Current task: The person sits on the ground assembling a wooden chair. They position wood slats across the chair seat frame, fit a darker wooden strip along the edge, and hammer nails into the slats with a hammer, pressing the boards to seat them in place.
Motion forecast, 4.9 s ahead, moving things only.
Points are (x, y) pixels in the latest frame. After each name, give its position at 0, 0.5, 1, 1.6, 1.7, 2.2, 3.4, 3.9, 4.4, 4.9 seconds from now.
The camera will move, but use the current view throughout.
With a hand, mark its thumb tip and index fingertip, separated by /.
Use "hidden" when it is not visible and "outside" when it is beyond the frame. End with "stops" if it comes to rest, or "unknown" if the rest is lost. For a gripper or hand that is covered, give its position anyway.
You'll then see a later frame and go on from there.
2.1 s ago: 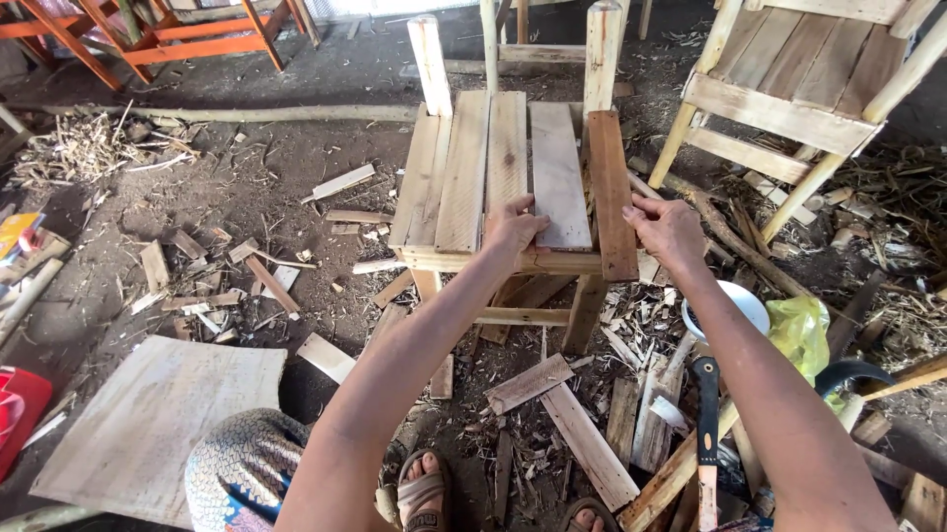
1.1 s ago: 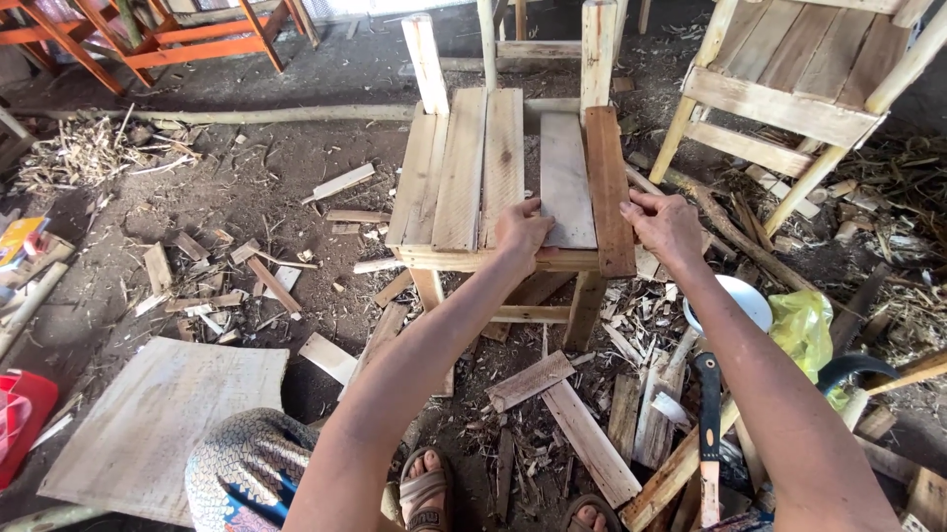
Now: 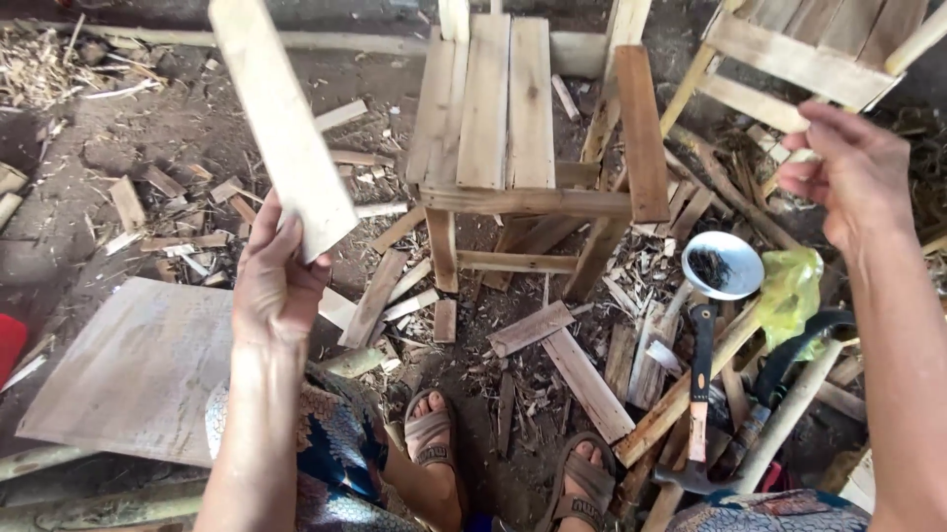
pale thin wooden slat: (281, 118) (280, 212) (280, 219) (286, 220) (289, 219) (292, 223) (402, 321) stops
dark reddish-brown wooden slat: (641, 133) (641, 133) (626, 134) (624, 136) (622, 136) (623, 136) (605, 130) stops
left hand: (290, 217)/(285, 182) (277, 276)/(274, 258) (273, 280)/(271, 265) (275, 279)/(272, 264) (276, 279)/(273, 264) (277, 280)/(275, 266) (551, 221)/(543, 203) (602, 207)/(593, 183) stops
right hand: (807, 122)/(803, 104) (660, 193)/(662, 186) (648, 186)/(662, 163) (647, 190)/(656, 160) (646, 191)/(656, 160) (648, 190)/(657, 162) (618, 189)/(641, 170) (620, 194)/(637, 167) (626, 195)/(641, 170) (628, 196)/(642, 169)

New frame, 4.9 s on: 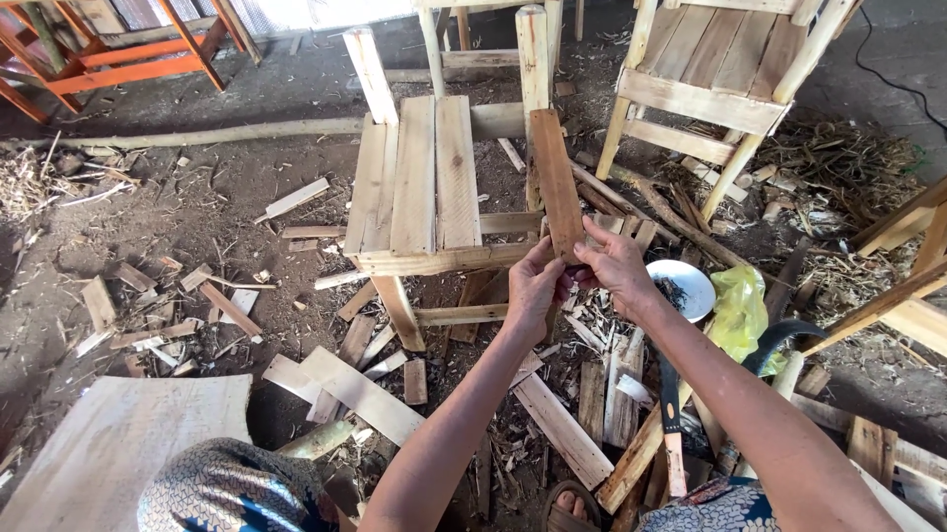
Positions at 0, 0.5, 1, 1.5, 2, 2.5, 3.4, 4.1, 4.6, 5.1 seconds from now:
left hand: (560, 261)/(549, 235) (558, 256)/(550, 232) (544, 220)/(551, 219) (552, 228)/(544, 214) (550, 229)/(538, 212) (554, 230)/(542, 212) (552, 228)/(543, 217) (537, 249)/(554, 239) (557, 262)/(554, 233) (536, 258)/(550, 238)
right hand: (577, 243)/(590, 215) (574, 242)/(585, 219) (544, 262)/(549, 239) (571, 249)/(580, 230) (577, 242)/(584, 219) (574, 251)/(581, 223) (584, 242)/(592, 232) (564, 276)/(592, 231) stops

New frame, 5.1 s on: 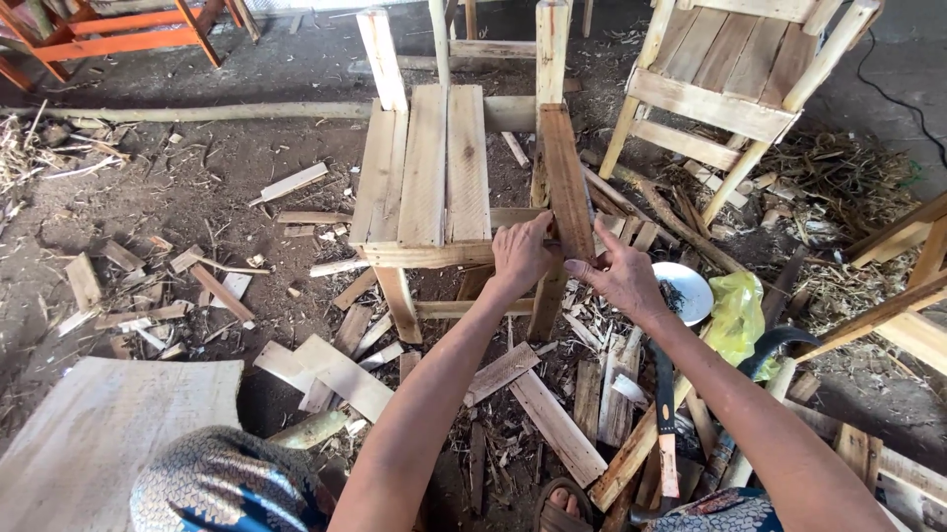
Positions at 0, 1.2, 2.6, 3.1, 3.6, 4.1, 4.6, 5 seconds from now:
dark reddish-brown wooden slat: (567, 183) (511, 210) stops
left hand: (536, 249)/(551, 231) (562, 240)/(567, 213) (557, 240)/(559, 203) (557, 252)/(554, 217) (556, 251)/(557, 214) (547, 260)/(549, 238) (565, 272)/(546, 249) (562, 274)/(537, 262)
right hand: (565, 267)/(596, 226) (670, 227)/(658, 231) (576, 233)/(577, 208) (573, 237)/(576, 207) (573, 234)/(575, 214) stops

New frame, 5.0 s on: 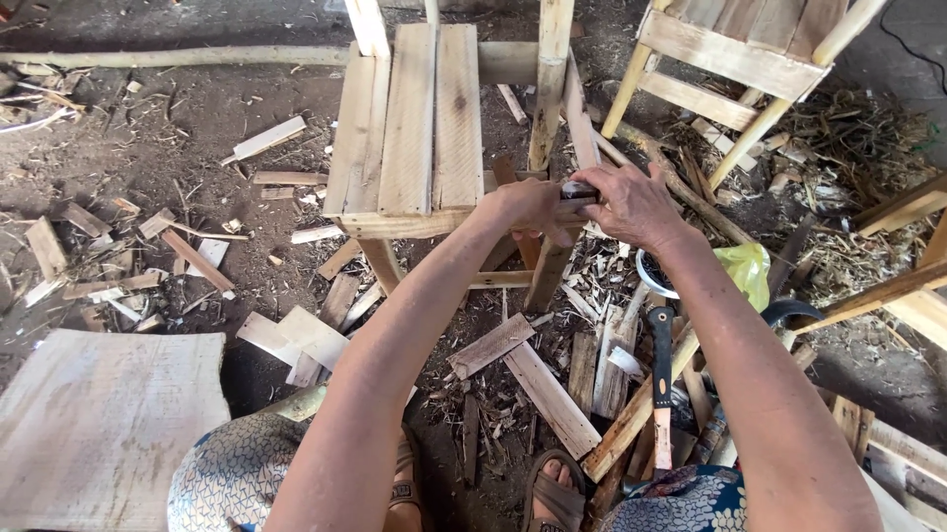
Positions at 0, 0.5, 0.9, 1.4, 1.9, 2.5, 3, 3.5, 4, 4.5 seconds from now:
claw hammer with black grip: (661, 405) (661, 405) (661, 405) (661, 405) (661, 405) (670, 412) (726, 342) (694, 413) (641, 457) (713, 369)
left hand: (567, 244)/(540, 231) (568, 222)/(562, 184) (569, 216)/(561, 183) (565, 211)/(583, 165) (581, 228)/(596, 193) (586, 231)/(598, 195) (579, 225)/(595, 191) (576, 224)/(601, 190) (560, 225)/(598, 190) (563, 226)/(593, 192)
right hand: (584, 206)/(579, 179) (581, 211)/(580, 180) (579, 210)/(584, 180) (582, 212)/(595, 160) (756, 285)/(756, 272) (655, 410)/(675, 397) (692, 336)/(695, 342) (671, 399)/(663, 390) (647, 483)/(638, 448) (700, 369)/(701, 356)

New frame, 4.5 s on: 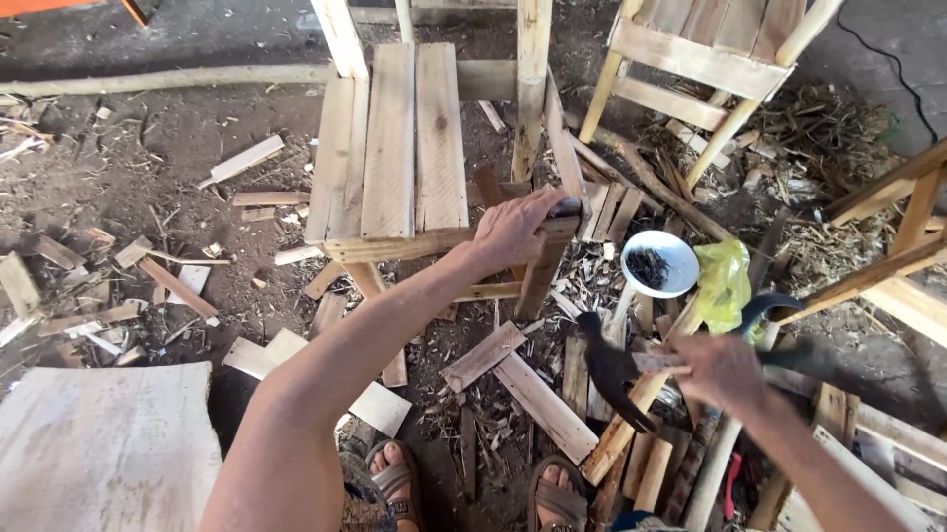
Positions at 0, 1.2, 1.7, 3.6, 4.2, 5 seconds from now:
claw hammer with black grip: (688, 362) (690, 279) (685, 267) (659, 437) stops
left hand: (537, 230)/(564, 196) (539, 227)/(571, 195) (543, 227)/(570, 198) (508, 354)/(519, 344) (467, 248)/(470, 246) (473, 242)/(473, 233)
right hand: (678, 363)/(678, 350) (668, 270)/(681, 278) (654, 264)/(668, 270) unknown

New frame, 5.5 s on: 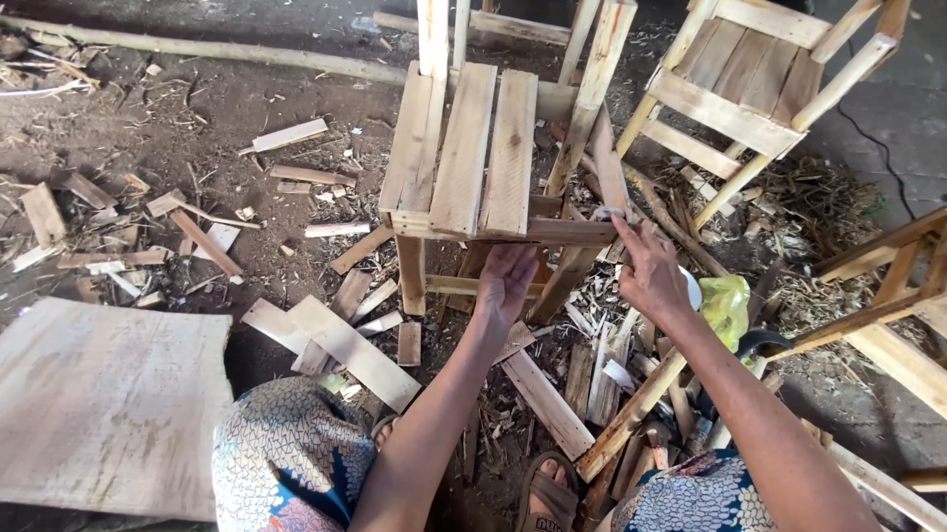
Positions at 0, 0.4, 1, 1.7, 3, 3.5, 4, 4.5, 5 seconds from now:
pale thin wooden slat: (355, 353) (355, 353) (347, 348) (359, 354) (353, 364) (353, 364) (353, 364) (368, 361) (375, 367)
left hand: (510, 253)/(507, 242) (423, 374)/(413, 378) (389, 379)/(366, 395) (395, 367)/(389, 361) (459, 237)/(453, 204) (451, 236)/(458, 213) (440, 238)/(436, 210) (392, 371)/(382, 380) (390, 374)/(385, 378)
right hand: (630, 270)/(617, 214) (622, 277)/(619, 216) (619, 278)/(621, 217) (631, 262)/(635, 211) (515, 178)/(524, 154) (517, 178)/(529, 154) (502, 178)/(519, 152) (517, 173)/(527, 155) (517, 180)/(525, 161)

